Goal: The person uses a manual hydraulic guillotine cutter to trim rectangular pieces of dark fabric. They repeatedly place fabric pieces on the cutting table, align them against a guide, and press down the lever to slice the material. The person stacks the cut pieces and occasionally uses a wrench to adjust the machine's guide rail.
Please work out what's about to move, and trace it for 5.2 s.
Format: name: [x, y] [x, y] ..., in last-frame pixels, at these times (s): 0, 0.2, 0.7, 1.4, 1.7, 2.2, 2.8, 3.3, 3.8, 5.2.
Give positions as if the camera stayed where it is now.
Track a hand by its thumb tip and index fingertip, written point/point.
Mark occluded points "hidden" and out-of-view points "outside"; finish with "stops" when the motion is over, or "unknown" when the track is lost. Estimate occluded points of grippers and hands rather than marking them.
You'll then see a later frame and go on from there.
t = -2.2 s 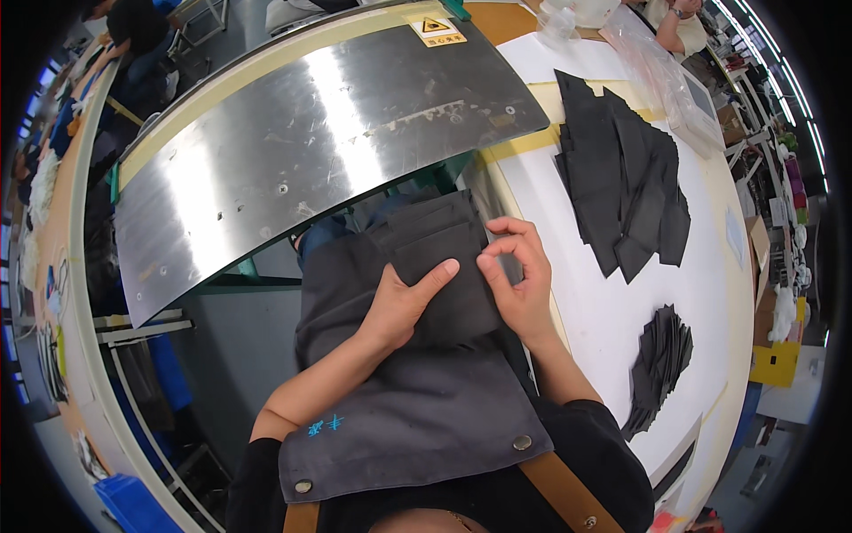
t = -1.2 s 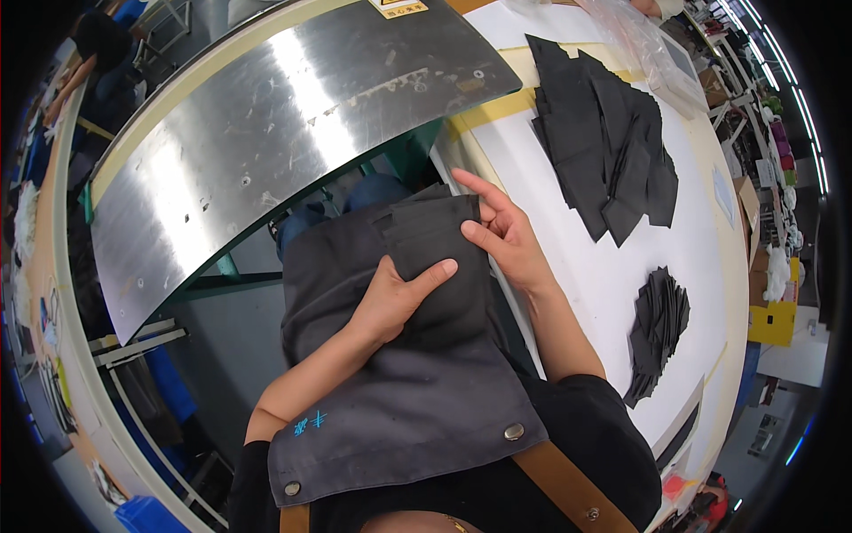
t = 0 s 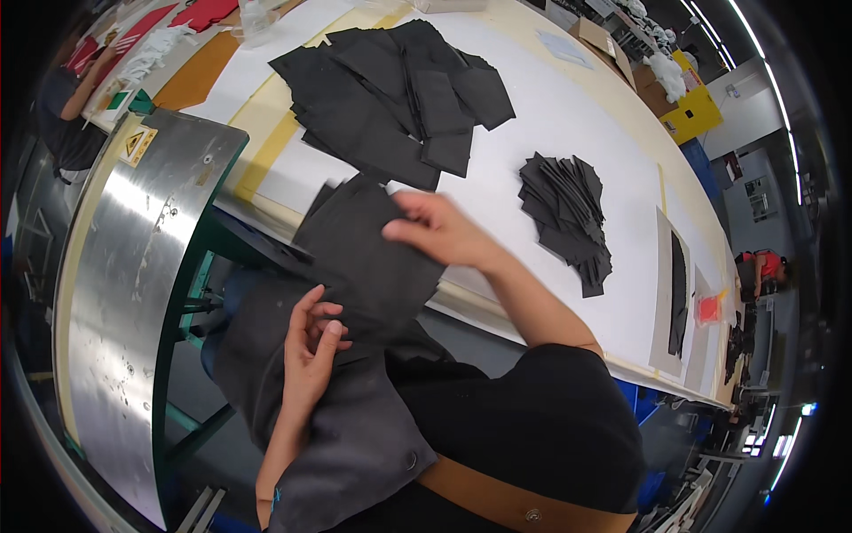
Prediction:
small stack of dark fabric rectangles: [369, 253] [567, 152] [571, 192] stops
fanned stack of dark fabric pieces: [442, 117] [442, 117] [442, 117] [453, 94] [471, 98] [474, 115] [357, 196] [360, 201] [354, 201] [320, 185]
bunch of long dark fabric strips: hidden hidden hidden hidden hidden hidden hidden [384, 139] [411, 157] [367, 162]
left hand: [336, 323]/[327, 296] [350, 330]/[348, 306] [361, 334]/[361, 319] [352, 333]/[353, 319] [351, 330]/[352, 316] [378, 229]/[361, 195] [330, 169]/[350, 173] [340, 187]/[341, 191] [335, 189]/[343, 188] [338, 186]/[357, 182]
right hand: [392, 230]/[393, 225] [580, 143]/[566, 132] [504, 123]/[520, 107] [449, 74]/[455, 63] [481, 80]/[478, 74] [500, 96]/[484, 88] [355, 196]/[336, 171] [380, 127]/[390, 109] [404, 131]/[405, 115] [379, 159]/[373, 160]

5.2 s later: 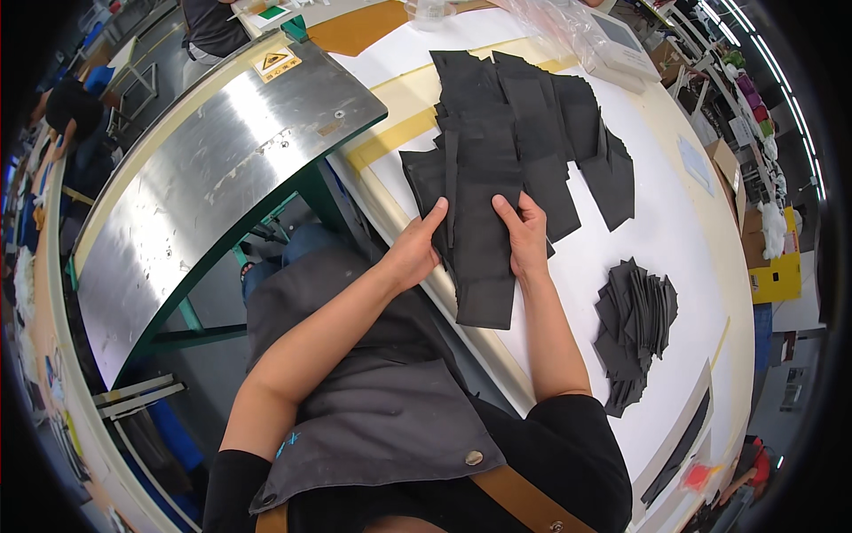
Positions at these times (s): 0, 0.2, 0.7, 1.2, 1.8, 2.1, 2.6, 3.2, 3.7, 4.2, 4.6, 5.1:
fanned stack of dark fabric pieces: [433, 193] [430, 195] [431, 196] [461, 232] [458, 228] [355, 189] [116, 305] [69, 333] [68, 324] [49, 291] [49, 291] [94, 301]
bunch of long dark fabric strips: [485, 193] [481, 196] [481, 204] [603, 205] [530, 131] [530, 131] [530, 131] hidden hidden hidden hidden hidden
dark fabric rectangle: hidden hidden hidden hidden [482, 281] [521, 265] [293, 210] [165, 197] [165, 197] [186, 212] [178, 163] [183, 168]
dark fabric rectangle: hidden hidden hidden hidden hidden hidden hidden [152, 295] [53, 299] [119, 296] [110, 291] [104, 310]
left hand: [447, 200]/[465, 204] [465, 222]/[467, 211] [450, 229]/[452, 224] [441, 225]/[447, 223] [456, 217]/[459, 212] [411, 191]/[407, 170] [118, 286]/[103, 267] [127, 265]/[116, 261] [61, 319]/[55, 307] [152, 318]/[123, 286] [165, 216]/[152, 203] [134, 233]/[115, 217]
right hand: [494, 195]/[489, 193] [491, 197]/[488, 198] [489, 201]/[499, 212] [606, 188]/[592, 177] [502, 259]/[508, 233] [546, 226]/[550, 208] [276, 150]/[267, 119] [165, 272]/[140, 259] [161, 290]/[138, 273] [160, 236]/[134, 218] [181, 164]/[171, 138] [179, 164]/[174, 134]

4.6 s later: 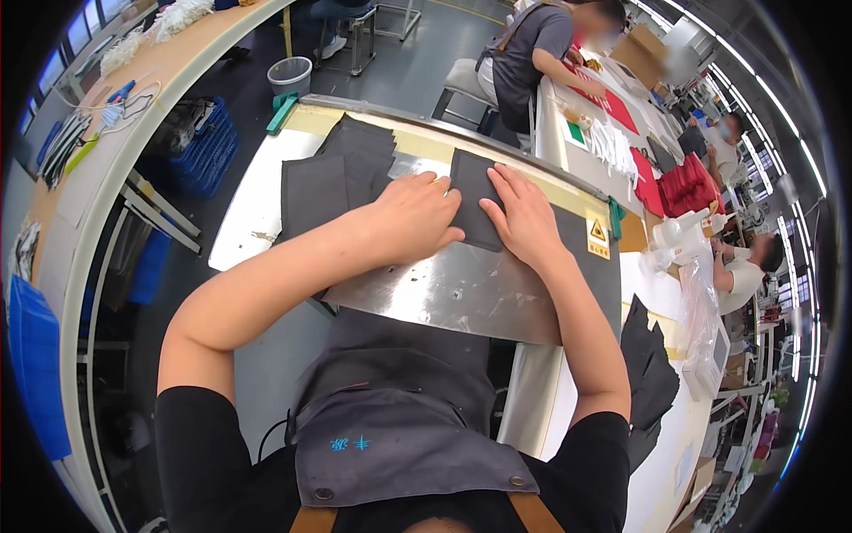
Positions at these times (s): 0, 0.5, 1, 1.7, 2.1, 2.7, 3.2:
fanned stack of dark fabric pieces: [353, 167] [330, 207] [342, 166] stops
dark fabric rectangle: [479, 200] [466, 198] [482, 195] [484, 197] [484, 200] [493, 221] [487, 196]
dark fabric rectangle: [314, 195] [286, 194] [293, 194] stops
left hand: [450, 238]/[440, 203] [396, 194]/[386, 151] [470, 200]/[471, 162] [472, 200]/[470, 158] [474, 203]/[472, 162] [456, 205]/[479, 213] [466, 192]/[474, 173]
right hand: [484, 207]/[492, 175] [480, 203]/[492, 170] [497, 202]/[510, 173] [498, 196]/[507, 172] [498, 198]/[508, 174] [509, 195]/[504, 192] [499, 208]/[508, 182]

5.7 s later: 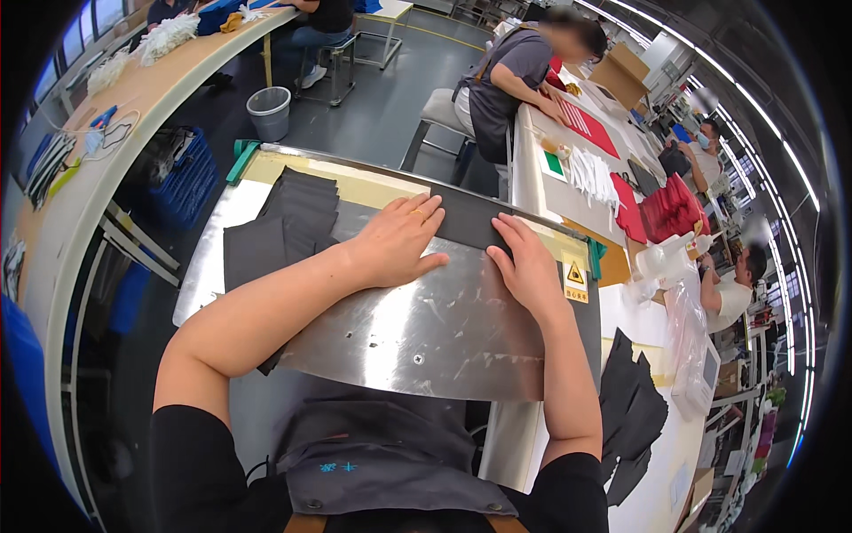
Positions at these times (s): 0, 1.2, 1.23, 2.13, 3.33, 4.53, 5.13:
fanned stack of dark fabric pieces: [300, 220] [300, 220] [300, 220] [300, 220] [269, 322] [293, 228] [293, 228]
dark fabric rectangle: [469, 220] [466, 220] [467, 218] [459, 218] [491, 296] stops
dark fabric rectangle: [254, 251] [254, 251] [254, 251] [254, 251] [262, 296] [436, 243] [440, 237]
left hand: [439, 256]/[435, 211] [436, 253]/[429, 207] [437, 254]/[430, 206] [438, 249]/[428, 205] [341, 246]/[333, 217] [427, 243]/[428, 201] [430, 242]/[427, 197]
right hand: [491, 250]/[498, 221] [488, 240]/[508, 215] [488, 241]/[508, 215] [471, 257]/[483, 220] [304, 311]/[297, 292] [450, 238]/[456, 211] [460, 243]/[470, 212]

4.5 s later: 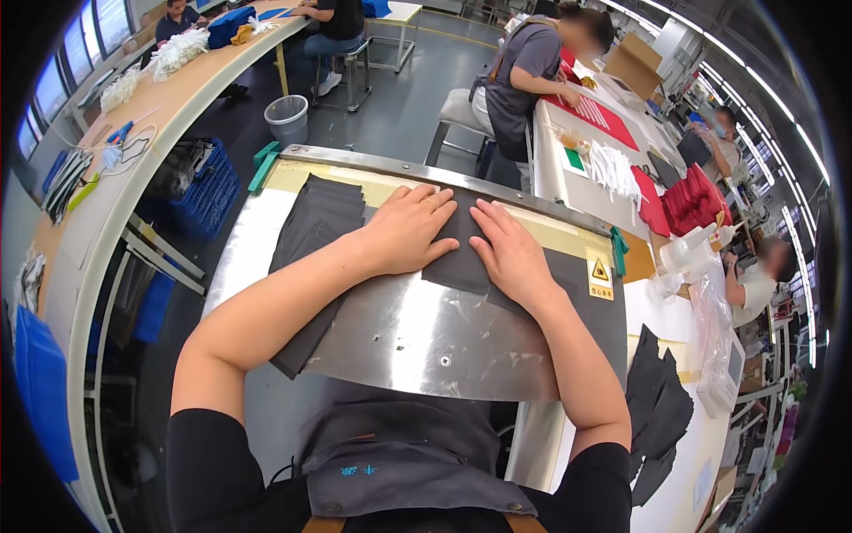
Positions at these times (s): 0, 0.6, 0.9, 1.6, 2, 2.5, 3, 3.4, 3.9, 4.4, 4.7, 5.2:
dark fabric rectangle: [459, 243] [464, 237] [466, 237] [465, 241] [447, 232] [462, 243] [470, 234] [471, 236] [464, 252] [468, 217] [478, 213] [476, 213]
left hand: [451, 243]/[450, 201] [454, 242]/[449, 197] [454, 242]/[448, 196] [452, 245]/[447, 201] [443, 239]/[448, 219] [445, 233]/[457, 207] [449, 231]/[452, 200] [450, 232]/[452, 201] [454, 244]/[464, 212] [448, 245]/[427, 208] [457, 243]/[449, 201] [453, 243]/[444, 199]
right hand: [474, 237]/[478, 210] [484, 241]/[492, 210] [484, 239]/[492, 208] [483, 240]/[492, 212] [476, 248]/[483, 238] [482, 245]/[480, 217] [489, 236]/[497, 208] [490, 237]/[497, 209] [483, 242]/[487, 214] [513, 226]/[520, 201] [502, 247]/[508, 217] [499, 244]/[507, 213]

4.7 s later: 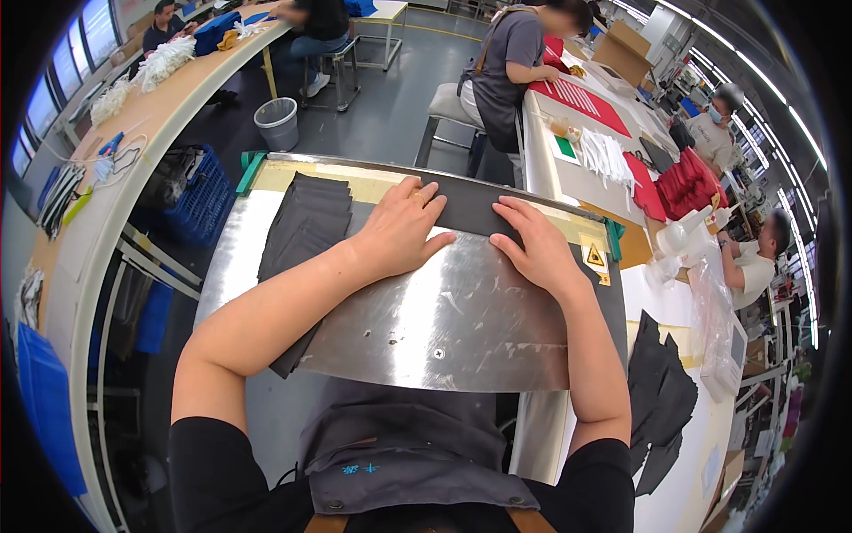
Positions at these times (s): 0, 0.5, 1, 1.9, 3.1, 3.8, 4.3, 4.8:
fanned stack of dark fabric pieces: [304, 233] [304, 233] [304, 233] [304, 233] [304, 233] [304, 233] [304, 233] [297, 267]
dark fabric rectangle: [469, 207] [466, 207] [465, 206] [466, 208] [462, 224] [469, 239] [469, 240] [557, 279]
left hand: [447, 237]/[438, 195] [444, 237]/[433, 194] [444, 239]/[432, 192] [445, 240]/[435, 194] [433, 261]/[421, 222] [429, 277]/[415, 241] [414, 210]/[412, 182] [347, 373]/[351, 306]
right hand: [494, 239]/[499, 208] [490, 236]/[497, 205] [489, 237]/[499, 205] [491, 239]/[499, 208] [482, 247]/[492, 213] [475, 248]/[497, 201] [495, 252]/[501, 244] [545, 362]/[551, 349]

